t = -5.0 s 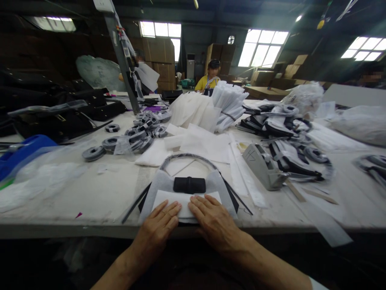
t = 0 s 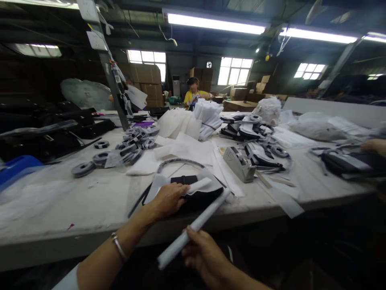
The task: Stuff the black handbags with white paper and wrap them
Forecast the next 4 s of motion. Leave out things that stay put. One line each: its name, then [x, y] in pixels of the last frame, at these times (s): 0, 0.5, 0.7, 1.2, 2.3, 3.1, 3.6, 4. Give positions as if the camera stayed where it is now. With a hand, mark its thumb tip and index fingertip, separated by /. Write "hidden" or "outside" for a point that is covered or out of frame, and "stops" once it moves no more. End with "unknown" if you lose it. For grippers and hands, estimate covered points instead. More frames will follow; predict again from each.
white paper roll: [194, 229] [174, 208] [177, 206] [172, 210] [175, 211] [173, 210] [174, 212] [175, 208]
left hand: [183, 200]/[189, 189] [184, 204]/[190, 193] [184, 206]/[190, 191] [181, 208]/[190, 190] [182, 212]/[188, 190] [186, 203]/[192, 194] [186, 205]/[192, 193] [184, 201]/[191, 190]
right hand: [189, 225]/[187, 233] [169, 211]/[167, 214] [177, 214]/[179, 214] [194, 201]/[193, 206] [206, 198]/[208, 204] [203, 197]/[194, 193] [202, 206]/[194, 194] [201, 199]/[193, 188]

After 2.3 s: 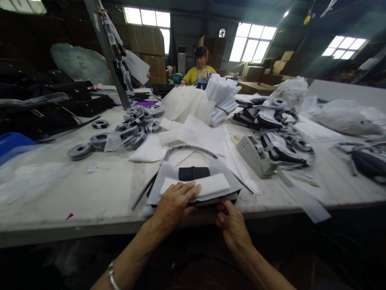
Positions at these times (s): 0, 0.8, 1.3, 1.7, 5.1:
black handbag with white foam padding: [194, 187] [191, 187] [190, 184] [189, 181] [175, 176]
white paper roll: [184, 209] [183, 209] [183, 210] [185, 206] [182, 177]
left hand: [192, 209]/[200, 187] [197, 201]/[204, 191] [197, 202]/[203, 189] [195, 199]/[204, 186] [168, 184]/[166, 167]
right hand: [222, 197]/[222, 202] [218, 196]/[207, 191] [216, 205]/[207, 192] [215, 197]/[206, 185] [240, 165]/[237, 167]

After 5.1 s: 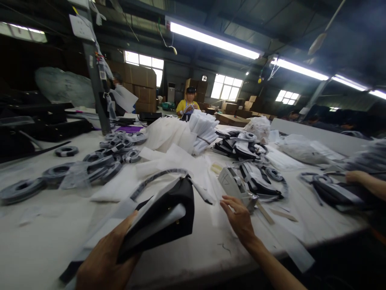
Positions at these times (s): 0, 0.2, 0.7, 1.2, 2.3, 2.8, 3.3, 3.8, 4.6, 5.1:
black handbag with white foam padding: [151, 219] [147, 214] [144, 210] [149, 219] [160, 230] [166, 231] [166, 233] [162, 233] [163, 229] [165, 228]
white paper roll: [154, 228] [147, 221] [144, 217] [150, 230] hidden hidden hidden hidden hidden hidden
translucent wrapping strip: [218, 201] [185, 243] [182, 258] [188, 251] [195, 177] [190, 198] [192, 211] [190, 224] [188, 232] [192, 244]
left hand: [135, 239]/[135, 215] [129, 234]/[127, 214] [128, 232]/[122, 213] [132, 243]/[130, 220] [152, 254]/[168, 234] [168, 257]/[178, 238] [169, 254]/[178, 236] [169, 255]/[180, 235] [171, 248]/[180, 231] [172, 249]/[183, 229]
right hand: [222, 203]/[219, 204] [187, 252]/[184, 254] [196, 216]/[194, 206] [192, 187]/[192, 190] [196, 162]/[196, 164] [183, 197]/[188, 198] [179, 197]/[183, 196] [187, 226]/[189, 187] [195, 226]/[192, 222] [193, 267]/[191, 261]

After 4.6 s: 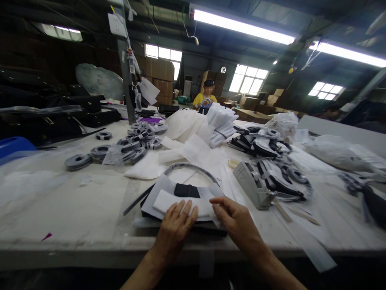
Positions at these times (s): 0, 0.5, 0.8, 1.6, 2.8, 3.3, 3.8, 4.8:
translucent wrapping strip: [206, 209] [209, 220] [210, 233] [211, 262] [208, 218] [208, 224] [210, 234] [206, 226]
left hand: [190, 220]/[198, 208] [191, 220]/[201, 207] [190, 221]/[205, 212] [190, 219]/[203, 210] [193, 223]/[204, 213] [194, 227]/[205, 215] [200, 227]/[209, 219] [201, 229]/[209, 224]
right hand: [213, 205]/[210, 203] [211, 236]/[206, 234] [216, 261]/[209, 259] [220, 273]/[208, 270] [204, 205]/[199, 197] [213, 222]/[207, 212] [213, 223]/[207, 217] [217, 249]/[206, 244]

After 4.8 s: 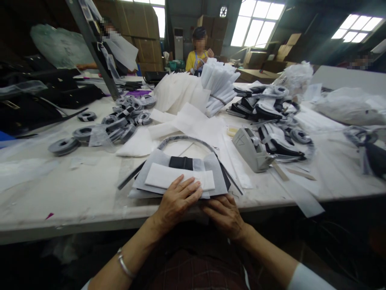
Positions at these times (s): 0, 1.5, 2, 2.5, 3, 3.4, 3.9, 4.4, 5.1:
translucent wrapping strip: [201, 193] [199, 185] [199, 180] [199, 176] stops
left hand: [195, 197]/[203, 192] [191, 193]/[201, 189] [197, 189]/[201, 188] [200, 189]/[201, 189] [196, 188]/[202, 182] [199, 189]/[204, 182] [198, 190]/[203, 182] [197, 190]/[204, 182] [194, 195]/[206, 188]
right hand: [211, 211]/[201, 208] [211, 191]/[204, 200] [207, 191]/[201, 194] [199, 172]/[197, 176] [198, 176]/[201, 175] [201, 169]/[197, 160] [202, 169]/[201, 160] [200, 167]/[200, 170] [194, 168]/[197, 165]

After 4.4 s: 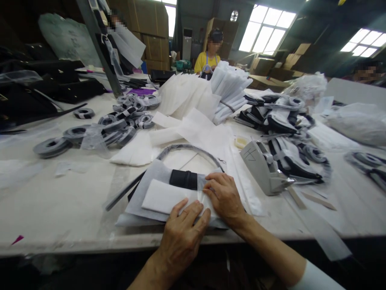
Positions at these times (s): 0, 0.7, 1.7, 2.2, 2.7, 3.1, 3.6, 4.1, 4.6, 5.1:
piece of clear tape: hidden hidden [283, 174] [295, 189] [233, 207] [200, 192] [205, 188] [203, 187] [201, 188] [200, 190]
left hand: [204, 221]/[213, 211] [199, 225]/[214, 216] [210, 226]/[216, 214] [209, 224]/[216, 214] [209, 225]/[213, 214] [208, 224]/[212, 214] [208, 224]/[211, 213] [208, 224]/[211, 213] [205, 231]/[208, 221] [141, 214]/[151, 199]
right hand: [207, 187]/[207, 190] [199, 185]/[203, 182] [282, 169]/[281, 174] [300, 186]/[304, 193] [239, 205]/[239, 208] [208, 198]/[209, 199] [205, 182]/[201, 169] [199, 175]/[198, 166] [180, 196]/[179, 197] [171, 216]/[164, 200]

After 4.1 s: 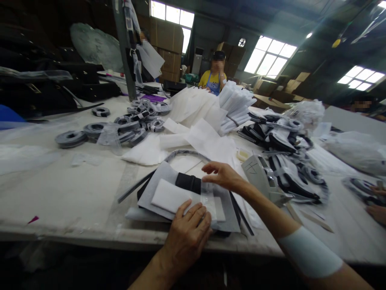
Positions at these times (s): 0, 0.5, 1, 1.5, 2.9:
black handbag with white foam padding: [187, 201] [185, 203] [187, 203] [188, 209] [191, 206]
left hand: [211, 227]/[214, 216] [208, 232]/[211, 224] [149, 210]/[160, 196] [150, 232]/[163, 222] [148, 238]/[164, 218]
right hand: [204, 180]/[203, 172] [187, 196]/[185, 198] [177, 214]/[172, 198] [178, 232]/[167, 215] [176, 229]/[165, 211]

